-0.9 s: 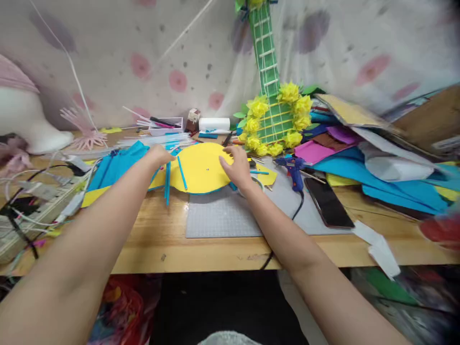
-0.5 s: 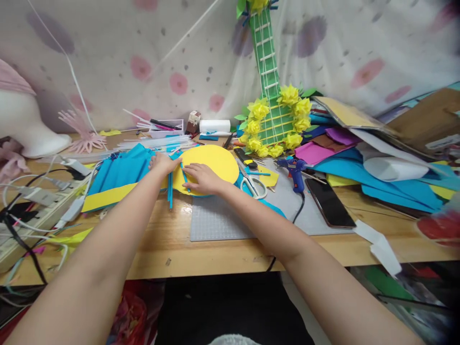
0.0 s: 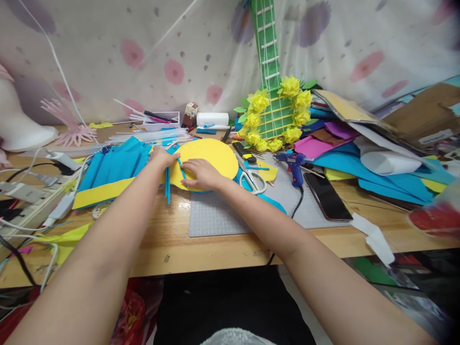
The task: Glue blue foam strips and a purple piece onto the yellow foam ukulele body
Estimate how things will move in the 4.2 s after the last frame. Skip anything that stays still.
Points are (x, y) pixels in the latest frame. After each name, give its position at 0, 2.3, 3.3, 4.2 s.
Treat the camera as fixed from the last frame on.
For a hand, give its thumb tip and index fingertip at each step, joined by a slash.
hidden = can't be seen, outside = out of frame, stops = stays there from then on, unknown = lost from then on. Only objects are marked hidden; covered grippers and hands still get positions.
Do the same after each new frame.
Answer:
right hand: (182, 182)/(179, 167) (188, 145)/(185, 139) (192, 166)/(195, 166) (191, 167)/(194, 167)

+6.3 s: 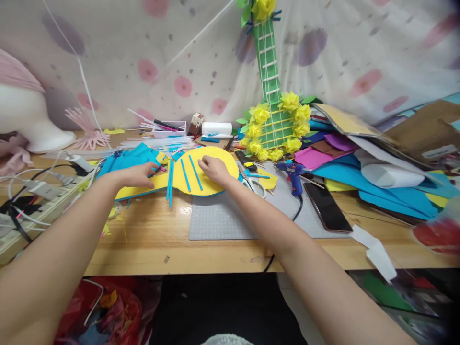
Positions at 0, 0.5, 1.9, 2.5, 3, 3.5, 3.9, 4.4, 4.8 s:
yellow foam ukulele body: (203, 172) (204, 171) (214, 176) stops
blue-purple hot glue gun: (293, 172) (293, 172) (293, 169) (248, 162) (235, 172) stops
right hand: (200, 160)/(202, 166) (237, 167)/(237, 163) (285, 175)/(290, 175) (245, 170)/(246, 175) (232, 178)/(238, 184) stops

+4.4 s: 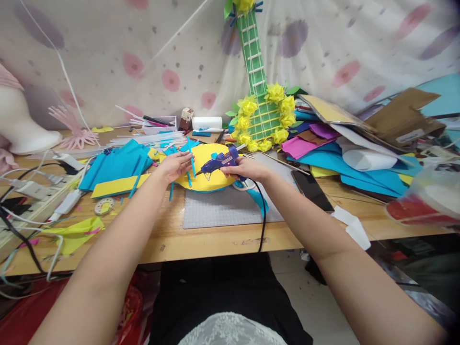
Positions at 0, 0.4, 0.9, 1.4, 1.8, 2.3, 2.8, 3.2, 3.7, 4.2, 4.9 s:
blue-purple hot glue gun: (221, 162) (222, 160) (222, 161) (222, 160) (222, 158) (222, 160) (222, 156) (222, 155) (224, 152) (224, 152) (227, 150)
right hand: (220, 170)/(228, 174) (220, 169)/(229, 172) (221, 170)/(231, 173) (221, 169)/(229, 171) (220, 167)/(226, 167) (221, 169)/(230, 171) (220, 165)/(225, 164) (220, 165)/(223, 163) (220, 161)/(226, 162) (220, 161)/(229, 164) (222, 159)/(230, 161)

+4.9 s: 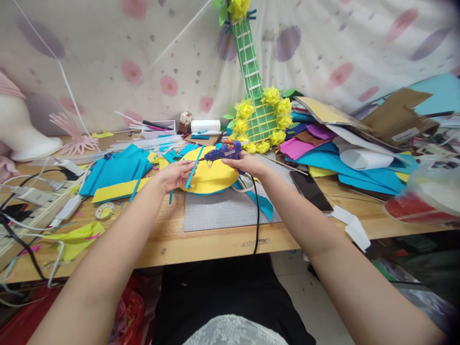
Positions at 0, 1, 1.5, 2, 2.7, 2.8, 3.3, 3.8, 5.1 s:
right hand: (221, 161)/(229, 164) (223, 160)/(230, 166) (224, 160)/(231, 164) (225, 159)/(232, 163) (226, 157)/(235, 162) (227, 156)/(236, 162) (226, 159)/(234, 164) (227, 155)/(235, 160) (272, 142)/(279, 141)

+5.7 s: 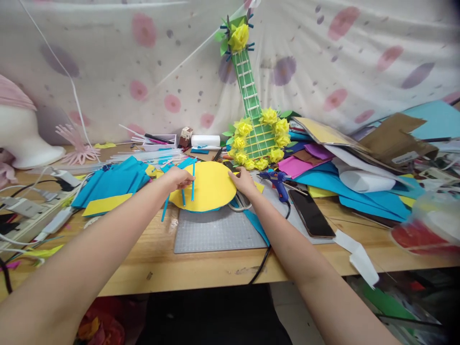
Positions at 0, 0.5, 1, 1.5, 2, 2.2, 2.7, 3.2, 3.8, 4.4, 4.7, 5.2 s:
yellow foam ukulele body: (201, 187) (199, 198) (204, 185) stops
thin blue foam strip: (193, 180) (178, 174) (188, 177) (197, 180) (194, 185) stops
left hand: (196, 179)/(192, 175) (182, 173)/(174, 169) unknown
right hand: (229, 172)/(235, 168) (229, 195)/(228, 189) (233, 189)/(235, 183) stops

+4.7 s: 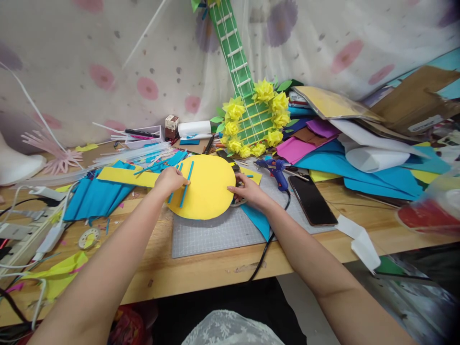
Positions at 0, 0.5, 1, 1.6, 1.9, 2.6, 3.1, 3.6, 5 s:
left hand: (188, 183)/(181, 179) (189, 183)/(181, 179) (189, 183)/(183, 179) (190, 177)/(183, 179) (191, 163)/(189, 162) (205, 174)/(198, 164) (199, 170)/(198, 157) (180, 161)/(180, 148) (194, 169)/(194, 157)

